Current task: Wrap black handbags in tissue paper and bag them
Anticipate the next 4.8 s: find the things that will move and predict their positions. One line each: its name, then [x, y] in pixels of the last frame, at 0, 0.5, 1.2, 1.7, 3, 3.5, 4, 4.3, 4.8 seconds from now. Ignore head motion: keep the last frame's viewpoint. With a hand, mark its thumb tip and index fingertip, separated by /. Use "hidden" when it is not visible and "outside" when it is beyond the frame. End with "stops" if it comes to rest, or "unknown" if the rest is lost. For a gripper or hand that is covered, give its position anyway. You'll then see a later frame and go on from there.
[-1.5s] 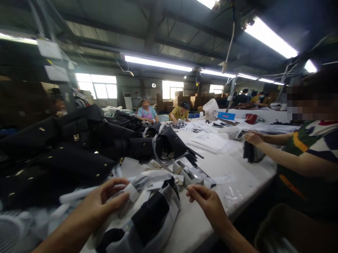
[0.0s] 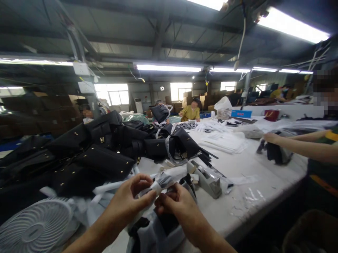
black handbag with tissue-wrapped straps: [164, 219] [165, 214] [165, 212] [166, 213] stops
left hand: [156, 189]/[151, 183] [157, 185]/[151, 182] [156, 186]/[152, 183] [151, 176]/[152, 180] outside outside outside outside/[10, 250] outside
right hand: [158, 192]/[156, 190] [160, 191]/[156, 187] [159, 190]/[162, 183] [167, 181]/[162, 173] unknown

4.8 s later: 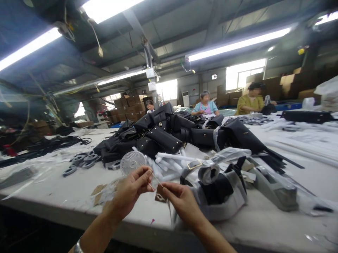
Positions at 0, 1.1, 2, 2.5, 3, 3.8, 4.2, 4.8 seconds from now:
black handbag with tissue-wrapped straps: [214, 190] [214, 190] [214, 190] [214, 190] [202, 194] [204, 195] [201, 199] [199, 195]
brown hang tag with string and clear sleeve: [161, 194] outside [209, 248] [214, 220] hidden hidden [199, 187] [195, 180]
left hand: [153, 172]/[152, 173] [192, 228]/[180, 200] [209, 220]/[205, 204] [182, 176]/[182, 174] [188, 181]/[189, 179] [190, 169]/[189, 174] [172, 161]/[173, 160] [180, 176]/[178, 160]
right hand: [161, 188]/[155, 186] [218, 224]/[206, 223] outside/[193, 218] [204, 194]/[202, 200] [200, 180]/[196, 179] [195, 178]/[193, 178] [195, 190]/[191, 176] [194, 181]/[198, 177]

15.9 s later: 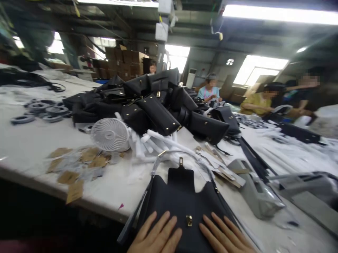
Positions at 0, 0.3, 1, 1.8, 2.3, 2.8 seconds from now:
black handbag with gold clasp and wrapped handle: [182, 209] [194, 218] [197, 212] [194, 188] [192, 183] [189, 194]

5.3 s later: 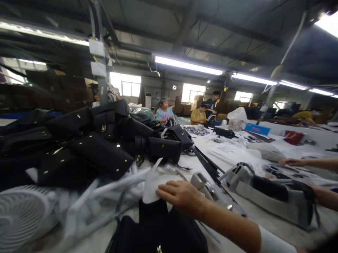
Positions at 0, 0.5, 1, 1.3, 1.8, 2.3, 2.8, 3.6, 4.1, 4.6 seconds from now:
white tissue paper sheet: [158, 184] [168, 235] [167, 237] [160, 229] [154, 240] [154, 245] [153, 245] [153, 246] [152, 243] [155, 239]
right hand: [165, 198]/[157, 194] outside outside outside outside/[158, 240] outside/[162, 241] outside outside outside/[164, 252] outside/[163, 250]

